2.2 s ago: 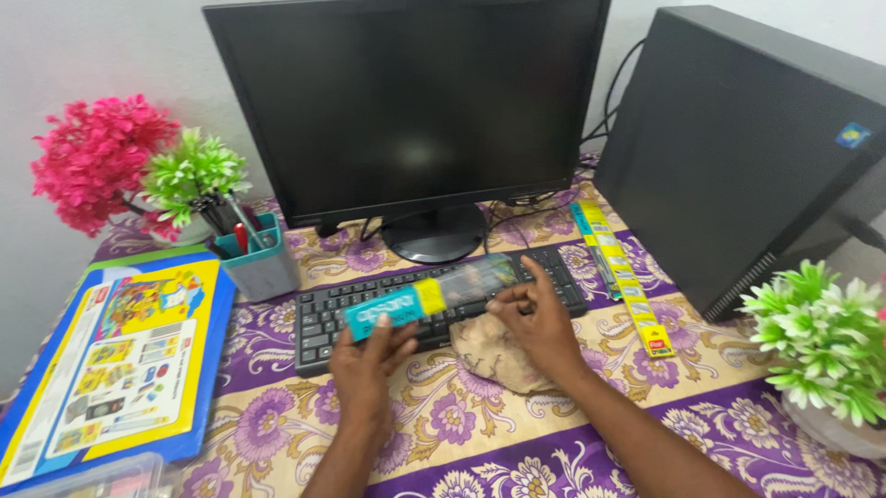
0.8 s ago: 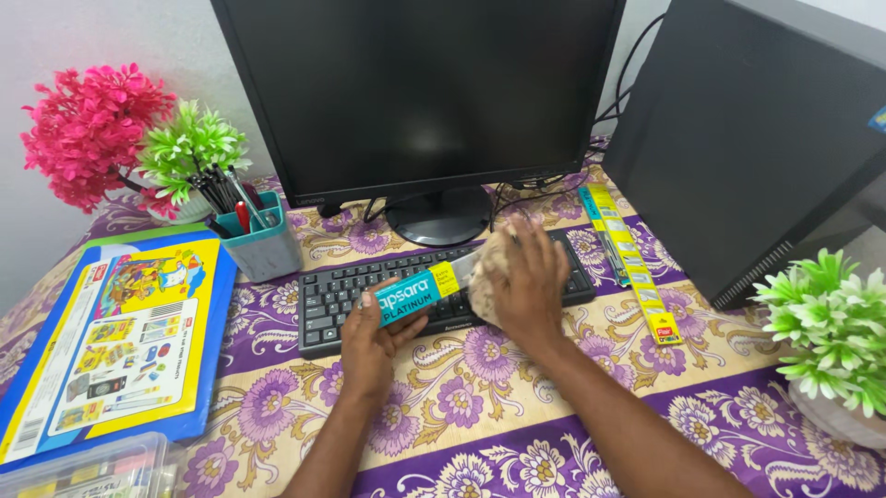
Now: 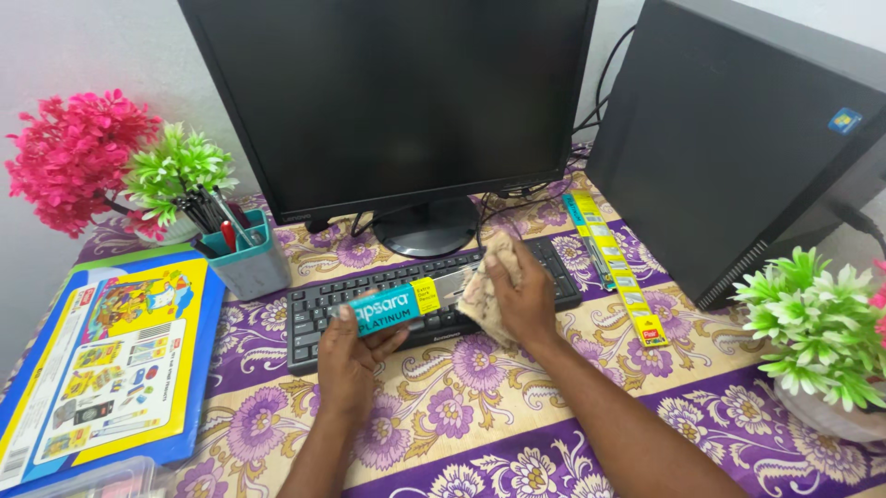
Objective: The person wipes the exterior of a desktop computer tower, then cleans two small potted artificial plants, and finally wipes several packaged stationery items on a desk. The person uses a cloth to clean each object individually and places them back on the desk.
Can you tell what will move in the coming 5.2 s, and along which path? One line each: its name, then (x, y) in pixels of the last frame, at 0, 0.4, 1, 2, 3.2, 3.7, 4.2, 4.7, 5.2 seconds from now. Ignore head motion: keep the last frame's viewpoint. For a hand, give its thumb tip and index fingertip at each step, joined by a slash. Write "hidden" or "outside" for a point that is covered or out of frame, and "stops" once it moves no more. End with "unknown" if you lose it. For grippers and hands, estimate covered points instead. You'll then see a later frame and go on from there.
teal Apsara pencil pack: (428, 295) (359, 306) (387, 349) (385, 339) (389, 329) (420, 347) (386, 333) (326, 320) (348, 323)
beige cloth: (490, 288) (472, 299) (396, 338) (407, 319) (408, 339) (447, 289) (408, 336) (411, 360) (373, 357)
left hand: (348, 306)/(374, 297) (332, 304)/(340, 295) (368, 306)/(389, 295) (366, 306)/(378, 282) (359, 306)/(387, 287) (432, 329)/(441, 313) (368, 306)/(402, 308) (295, 299)/(338, 289) (318, 301)/(359, 300)
right hand: (492, 257)/(504, 234) (470, 277)/(491, 253) (418, 351)/(388, 349) (426, 338)/(396, 319) (427, 353)/(397, 337) (460, 302)/(440, 270) (430, 355)/(397, 335) (434, 366)/(409, 362) (391, 406)/(366, 380)

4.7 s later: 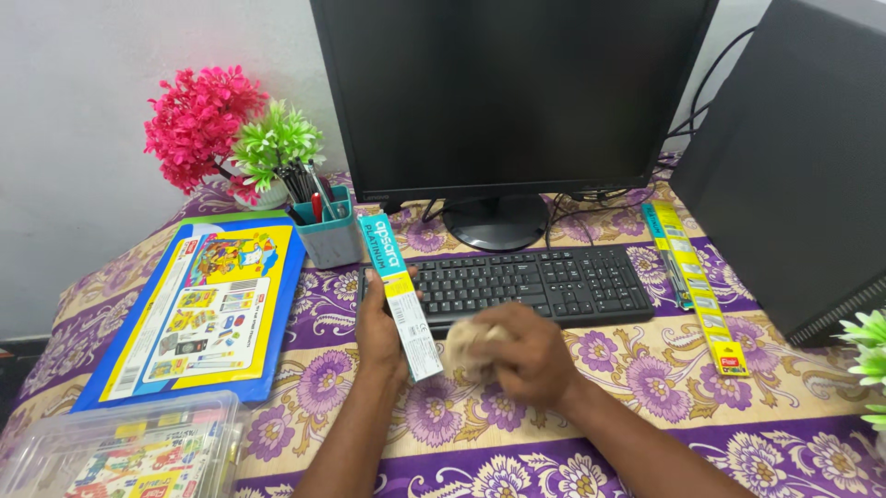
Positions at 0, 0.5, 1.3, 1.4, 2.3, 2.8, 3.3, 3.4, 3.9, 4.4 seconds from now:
teal Apsara pencil pack: (401, 296) (422, 302) (471, 314) (486, 330) (516, 303) stops
beige cloth: (473, 347) (440, 338) (479, 288) (504, 272) (555, 276) (487, 302) (492, 304) (488, 300) (504, 327) (573, 271)
left hand: (371, 272)/(408, 269) (391, 278)/(428, 282) (445, 293)/(477, 303) (464, 299)/(491, 315) (462, 303)/(459, 287) (469, 303)/(480, 292) (478, 313)/(471, 284) (480, 318)/(470, 283) (482, 332)/(479, 288) (551, 378)/(492, 302)
right hand: (495, 357)/(472, 348) (451, 387)/(432, 359) (485, 329)/(477, 289) (505, 308)/(500, 268) (596, 255)/(573, 234) (525, 292)/(518, 252) (530, 282)/(530, 253) (520, 287)/(529, 251) (516, 339)/(515, 313) (586, 261)/(603, 238)

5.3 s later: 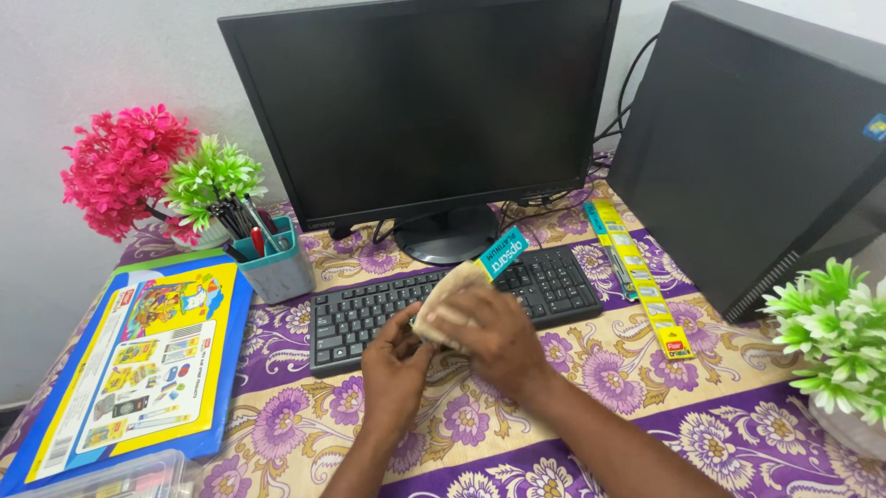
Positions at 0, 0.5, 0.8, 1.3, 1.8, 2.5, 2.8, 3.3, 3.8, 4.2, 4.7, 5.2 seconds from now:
teal Apsara pencil pack: (471, 281) (471, 289) (467, 289) (454, 273) (452, 279) (457, 269) (459, 276) (465, 277) (472, 286) (455, 285) (432, 289) (450, 293)
beige cloth: (450, 302) (438, 309) (501, 277) (477, 289) (439, 315) (464, 299) (483, 279) (452, 303) (535, 262) (526, 276) (497, 273) (424, 325)
left hand: (436, 342)/(421, 305) (428, 339)/(415, 297) (424, 336)/(411, 296) (403, 324)/(390, 290) (396, 316)/(403, 314) (414, 329)/(401, 302) (414, 333)/(399, 298) (413, 338)/(413, 309) (401, 343)/(410, 328) (404, 345)/(385, 304) (405, 323)/(379, 296) (363, 314)/(404, 304)
right hand: (457, 333)/(436, 319) (454, 348)/(420, 325) (512, 309)/(487, 265) (488, 320)/(455, 282) (455, 359)/(422, 316) (474, 328)/(445, 294) (502, 312)/(466, 275) (465, 339)/(431, 309) (535, 280)/(536, 241) (525, 280)/(520, 250) (503, 303)/(489, 266) (423, 374)/(402, 329)

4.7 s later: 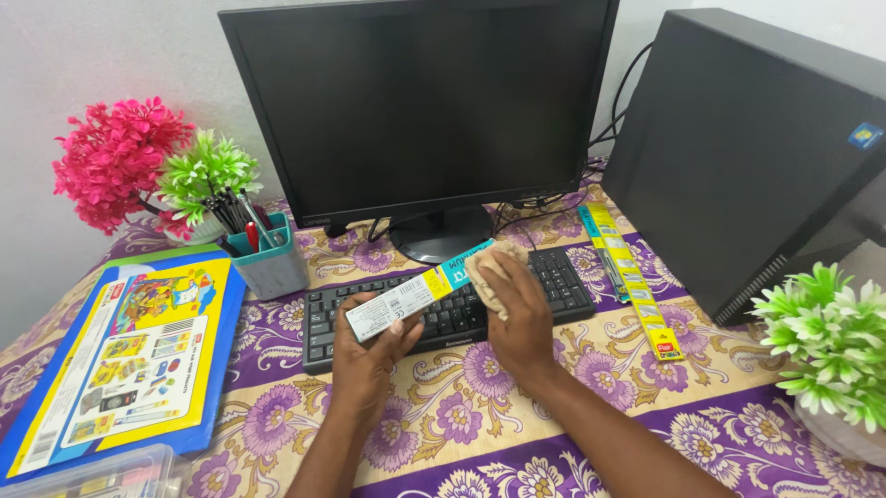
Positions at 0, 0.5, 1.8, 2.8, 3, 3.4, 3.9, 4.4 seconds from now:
teal Apsara pencil pack: (426, 289) (445, 294) (430, 299) (449, 290) (450, 292) (449, 295) (424, 263) (490, 258)
beige cloth: (491, 274) (419, 326) (485, 282) (421, 321) (445, 304) (509, 273) (444, 324) (464, 366)
left hand: (400, 323)/(374, 297) (359, 315)/(399, 305) (340, 315)/(392, 295) (406, 331)/(414, 305) (402, 331)/(412, 306) (395, 330)/(410, 308) (400, 326)/(393, 291) (487, 368)/(467, 308)
right hand: (498, 303)/(484, 267) (418, 374)/(397, 329) (479, 291)/(497, 252) (443, 352)/(418, 319) (463, 323)/(441, 291) (514, 278)/(513, 251) (458, 331)/(460, 296) (508, 288)/(511, 266)

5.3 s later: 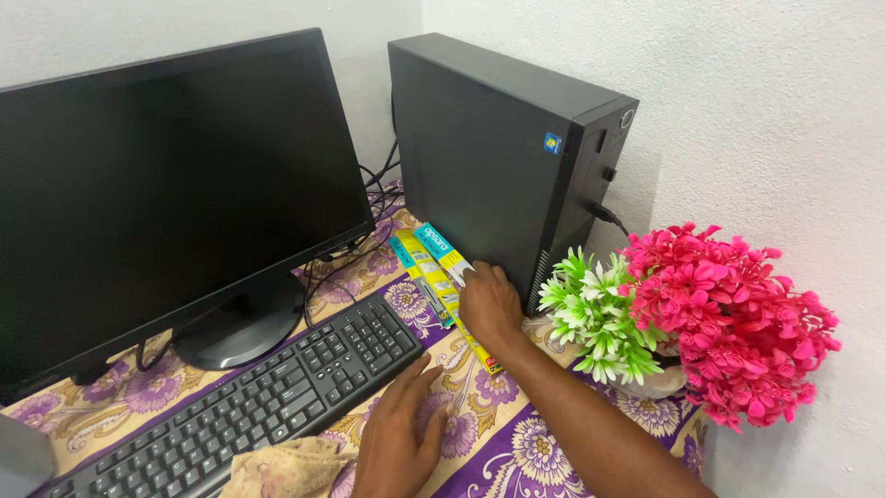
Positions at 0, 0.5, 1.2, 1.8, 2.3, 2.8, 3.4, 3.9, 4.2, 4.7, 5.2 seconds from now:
beige cloth: (284, 472) (284, 472) (284, 472) (284, 472) (284, 472) (284, 472) outside (219, 497) outside outside outside
long yellow packaged ruler: (446, 296) (439, 284) (450, 286) (335, 317) (273, 368) (274, 371) (258, 388) (257, 403) (256, 401) (251, 401) (258, 390)
left hand: (446, 411)/(437, 369) (423, 423)/(417, 381) (378, 454)/(367, 413) (295, 459)/(297, 441) outside/(158, 475) outside/(125, 474) outside/(128, 489) outside/(130, 488) outside/(123, 479) outside/(107, 496) outside/(115, 485)
right hand: (467, 288)/(468, 278) (436, 315)/(455, 297) (460, 298)/(464, 291) (324, 364)/(331, 326) (275, 374)/(270, 383) (284, 369)/(282, 378) (254, 429)/(263, 437) (224, 496)/(226, 442) outside/(80, 478) (166, 490)/(108, 475) outside

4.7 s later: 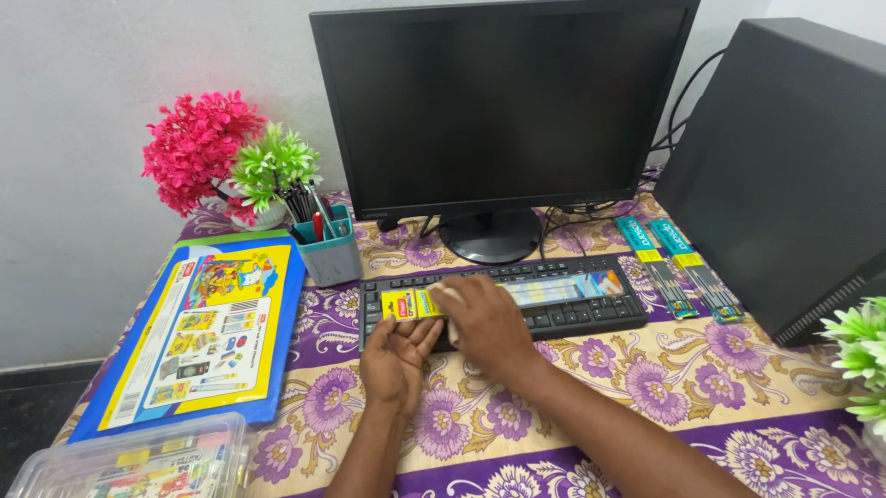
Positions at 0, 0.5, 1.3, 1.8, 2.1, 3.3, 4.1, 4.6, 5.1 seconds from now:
beige cloth: (447, 307) (428, 326) (451, 309) (601, 285) (602, 285) (496, 292) (397, 298) (394, 301) (417, 295)
long yellow packaged ruler: (504, 293) (508, 289) (515, 302) (457, 292) (460, 284) (472, 298) (485, 297) (490, 298) (480, 293)
left hand: (390, 316)/(408, 305) (388, 311)/(411, 302) (417, 313)/(417, 305) (368, 300)/(370, 298) (360, 298)/(360, 287) (373, 300)/(404, 282) (366, 310)/(423, 294) (362, 303)/(419, 276) (381, 297)/(410, 282)
right hand: (454, 317)/(433, 287) (419, 334)/(402, 303) (447, 326)/(438, 289) (582, 294)/(579, 254) (592, 296)/(586, 268) (491, 314)/(485, 287) (407, 335)/(398, 304) (402, 342)/(390, 314) (423, 331)/(413, 304)

